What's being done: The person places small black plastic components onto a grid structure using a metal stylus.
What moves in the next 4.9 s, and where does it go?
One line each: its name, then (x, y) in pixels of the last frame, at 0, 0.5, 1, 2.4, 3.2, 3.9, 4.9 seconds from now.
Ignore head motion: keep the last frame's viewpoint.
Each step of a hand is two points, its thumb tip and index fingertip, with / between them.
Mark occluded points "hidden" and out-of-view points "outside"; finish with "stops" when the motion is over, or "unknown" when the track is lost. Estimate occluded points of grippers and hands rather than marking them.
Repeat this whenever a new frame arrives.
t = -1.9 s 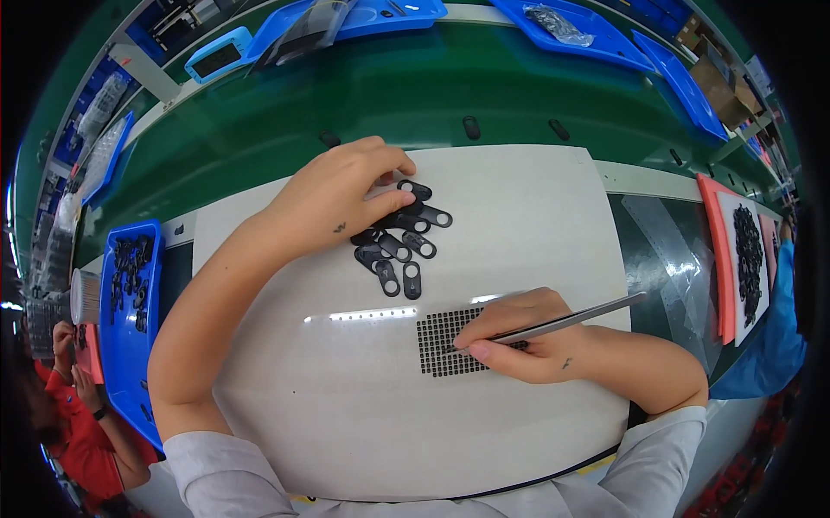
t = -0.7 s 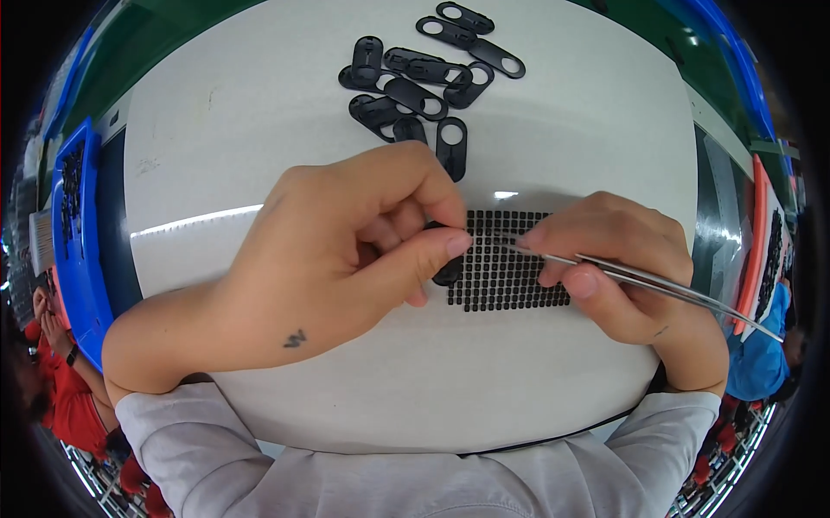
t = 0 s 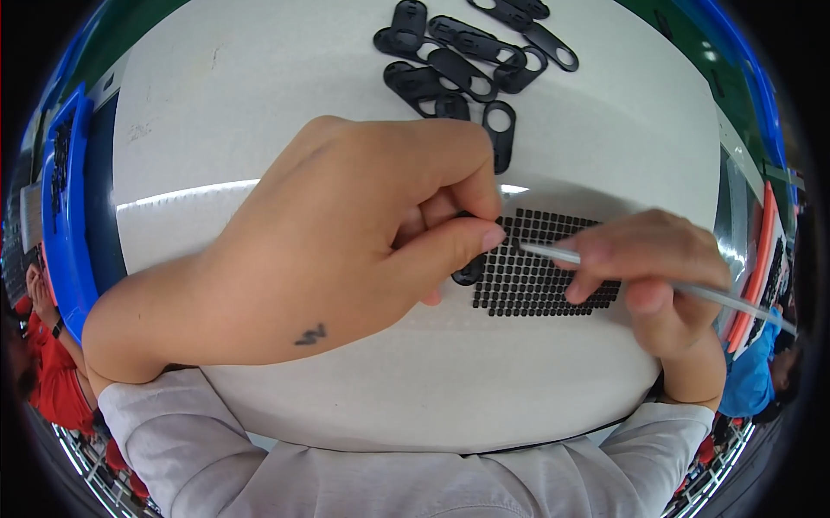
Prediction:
metal tweezers: (661, 282) (595, 349) (580, 348) (682, 270) (652, 265) (667, 274) (589, 343)
black oval plate with hole: (468, 251) (451, 251) (449, 250) hidden hidden hidden hidden
black oval plate with hole: (409, 25) hidden hidden (364, 13) (373, 179) (463, 231) (473, 232)
left hand: (480, 234)/(453, 230) (460, 227)/(440, 221) (454, 234)/(440, 229) (372, 33)/(362, 15) (385, 190)/(402, 174) (474, 209)/(478, 201) (475, 202)/(486, 203)
right hand: (635, 304)/(593, 257) (539, 370)/(534, 308) (520, 369)/(520, 303) (594, 253)/(572, 236) (564, 255)/(549, 215) (626, 279)/(572, 237) (525, 339)/(520, 279)

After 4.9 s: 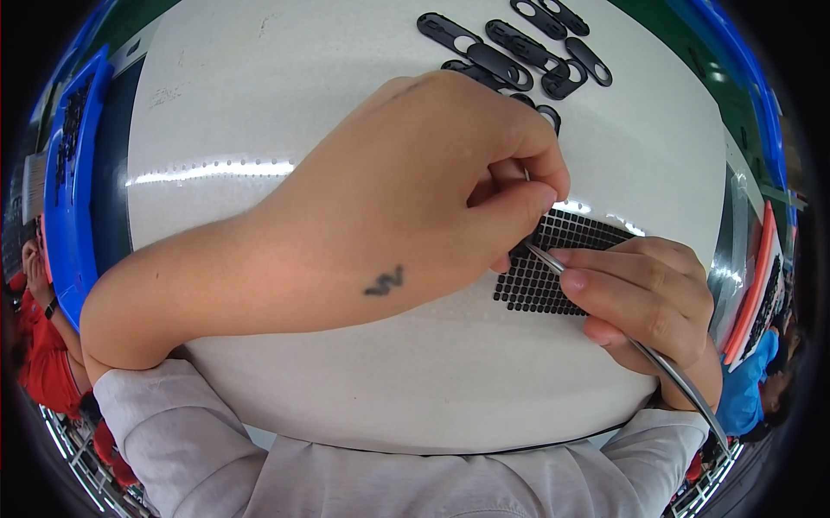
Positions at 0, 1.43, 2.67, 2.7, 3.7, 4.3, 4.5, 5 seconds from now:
metal tweezers: (638, 343) (665, 167) (693, 296) (694, 298) (652, 376) (642, 383) (640, 387) (693, 354)
black oval plate with hole: (538, 17) (538, 17) (533, 289) (535, 290) (522, 283) (524, 281) (526, 285) (571, 300)
left hand: (530, 200)/(536, 203) outside (545, 284)/(536, 272) (547, 283)/(536, 273) (522, 265)/(515, 257) (518, 261)/(512, 254) (521, 264)/(517, 252) (525, 320)/(553, 278)
right hand: (577, 341)/(571, 280) (600, 223)/(574, 217) (638, 291)/(617, 252) (641, 293)/(619, 253) (597, 399)/(586, 332) (579, 403)/(584, 335) (576, 398)/(580, 336) (662, 369)/(633, 320)

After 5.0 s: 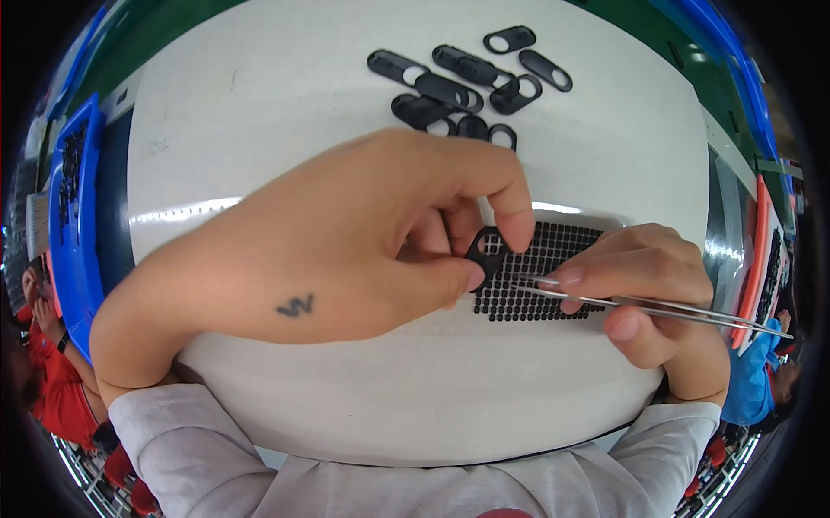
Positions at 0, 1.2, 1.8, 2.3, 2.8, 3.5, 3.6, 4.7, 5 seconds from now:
metal tweezers: (655, 306) (674, 242) (661, 222) (573, 276) (579, 288) (570, 332) (571, 332) (565, 340) (581, 332)
black oval plate with hole: (485, 256) outside outside hidden hidden hidden hidden hidden hidden
black oval plate with hole: (510, 39) (447, 93) (428, 237) (410, 234) (416, 234) (413, 232) (413, 231) (408, 224) (413, 210)
left hand: (458, 290)/(483, 246) (428, 67)/(454, 77) (412, 222)/(417, 200) (379, 206)/(377, 188) (381, 206)/(381, 191) unknown
right hand: (616, 326)/(576, 279) (572, 223)/(537, 204) (559, 216)/(541, 184) (468, 322)/(461, 258) (466, 322)/(456, 260) (446, 325)/(448, 274) (446, 325)/(448, 274) (440, 335)/(438, 262) (452, 317)/(439, 244)

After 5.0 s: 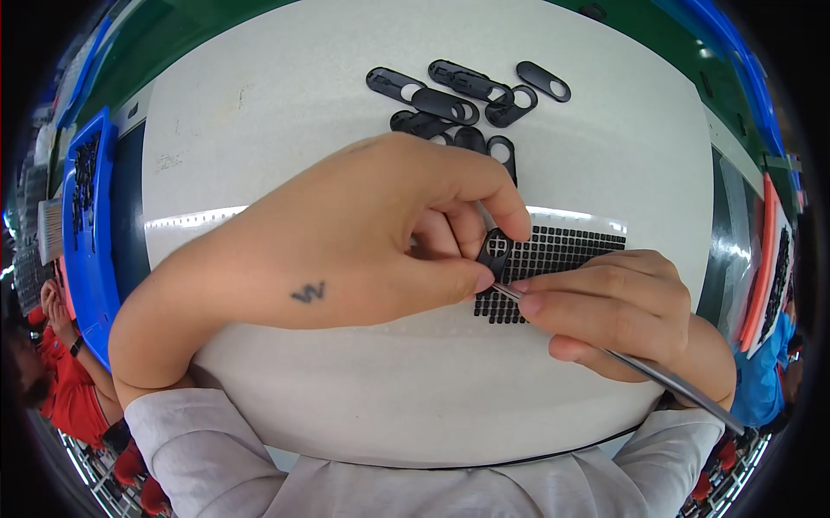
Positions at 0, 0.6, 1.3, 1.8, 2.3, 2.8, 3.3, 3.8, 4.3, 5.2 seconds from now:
metal tweezers: (622, 357) (669, 283) (628, 316) (674, 259) (676, 260) (676, 253) (659, 252) (645, 248) (652, 267) (614, 320)
clear sheet of small black pads: (547, 272) (547, 272) (547, 272) (547, 272) (547, 272) (547, 272) (547, 272) (547, 272) (521, 272) (525, 260)
black oval plate with hole: (492, 258) (477, 232) (478, 238) (450, 173) hidden hidden hidden hidden hidden hidden
black oval plate with hole: (543, 80) (543, 80) (543, 80) (543, 80) (543, 80) (553, 67) (458, 260) (459, 257) (465, 253) (481, 248)
left hand: (470, 278)/(495, 242) (475, 230)/(474, 198) (467, 232)/(470, 212) (447, 174)/(457, 125) outside (514, 64)/(532, 51) (460, 255)/(450, 229) (461, 251)/(464, 224) (466, 246)/(459, 228) (482, 242)/(470, 226)
right hand: (545, 351)/(536, 302) (620, 284)/(581, 263) (548, 321)/(535, 282) (633, 256)/(589, 245) (596, 256)/(572, 250) (608, 235)/(569, 227) (599, 244)/(565, 218) (601, 248)/(570, 213) (630, 256)/(584, 225) (561, 327)/(542, 287)

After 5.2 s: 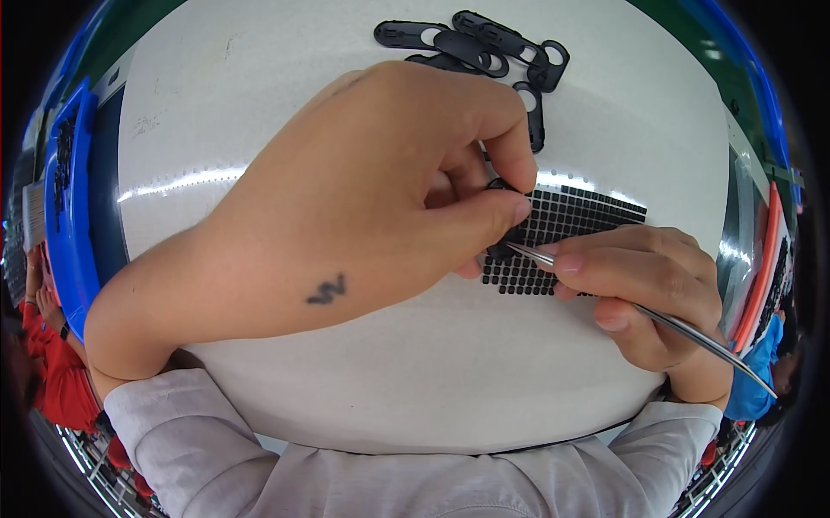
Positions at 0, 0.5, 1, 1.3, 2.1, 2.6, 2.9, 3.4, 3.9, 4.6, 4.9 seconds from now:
metal tweezers: (651, 312) (641, 329) (689, 277) (712, 252) (716, 249) (707, 248) (701, 257) (690, 293) (679, 310) (687, 286) (698, 283)
black oval plate with hole: (506, 220) (502, 223) (510, 213) (498, 182) outside outside hidden hidden hidden hidden hidden
black oval plate with hole: (547, 65) (547, 65) (547, 65) (547, 65) (552, 63) (549, 183) (532, 207) (542, 209) (542, 210) (541, 210) (563, 182)
black oval plate with hole: (515, 47) (515, 47) (515, 47) (515, 47) hidden hidden hidden hidden hidden hidden (498, 170)
left hand: (506, 213)/(493, 195) (507, 213)/(495, 197) (485, 260)/(507, 202) (478, 243)/(500, 170) (564, 60)/(543, 21) (534, 171)/(556, 159) (519, 204)/(510, 184) (529, 200)/(524, 181) (530, 200)/(525, 188) (524, 200)/(527, 178) (510, 220)/(555, 174)
right hand: (596, 316)/(574, 270) (574, 328)/(564, 283) (668, 283)/(610, 240) (657, 239)/(616, 218) (644, 232)/(616, 218) (648, 230)/(609, 207) (639, 230)/(601, 214) (637, 296)/(604, 259) (611, 308)/(592, 268) (625, 287)/(589, 247) (659, 292)/(613, 235)

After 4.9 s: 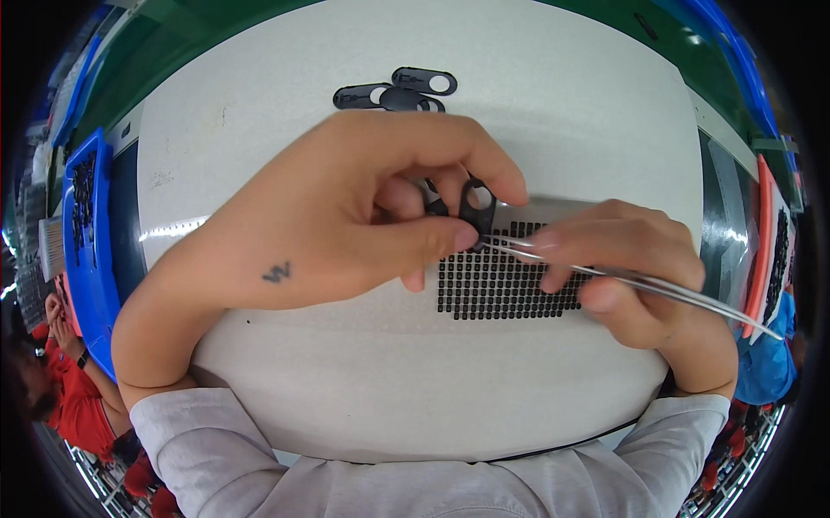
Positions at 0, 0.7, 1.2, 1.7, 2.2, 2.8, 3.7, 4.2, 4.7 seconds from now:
metal tweezers: (638, 281) (670, 228) (660, 227) (650, 232) (640, 266) (595, 323) (638, 247) (670, 239) (659, 238)
black oval plate with hole: (476, 212) (407, 45) outside hidden hidden hidden hidden hidden hidden
black oval plate with hole: (425, 80) (425, 80) (459, 102) (440, 260) (449, 263) (447, 268) (429, 253) hidden hidden
black oval plate with hole: (412, 101) (412, 101) (412, 101) (412, 101) (412, 101) (412, 101) (412, 101) (412, 101) (476, 117)
left hand: (450, 248)/(489, 202) outside (437, 125)/(447, 95) (440, 263)/(437, 249) (446, 261)/(443, 246) (439, 259)/(437, 252) (416, 266)/(429, 215) (395, 4)/outside (422, 125)/(461, 105)
right hand: (588, 296)/(547, 249) (596, 222)/(565, 216) (584, 219)/(546, 207) (573, 228)/(540, 199) (606, 283)/(553, 245) (528, 342)/(512, 302) (586, 274)/(542, 254) (610, 240)/(568, 240) (578, 247)/(550, 230)

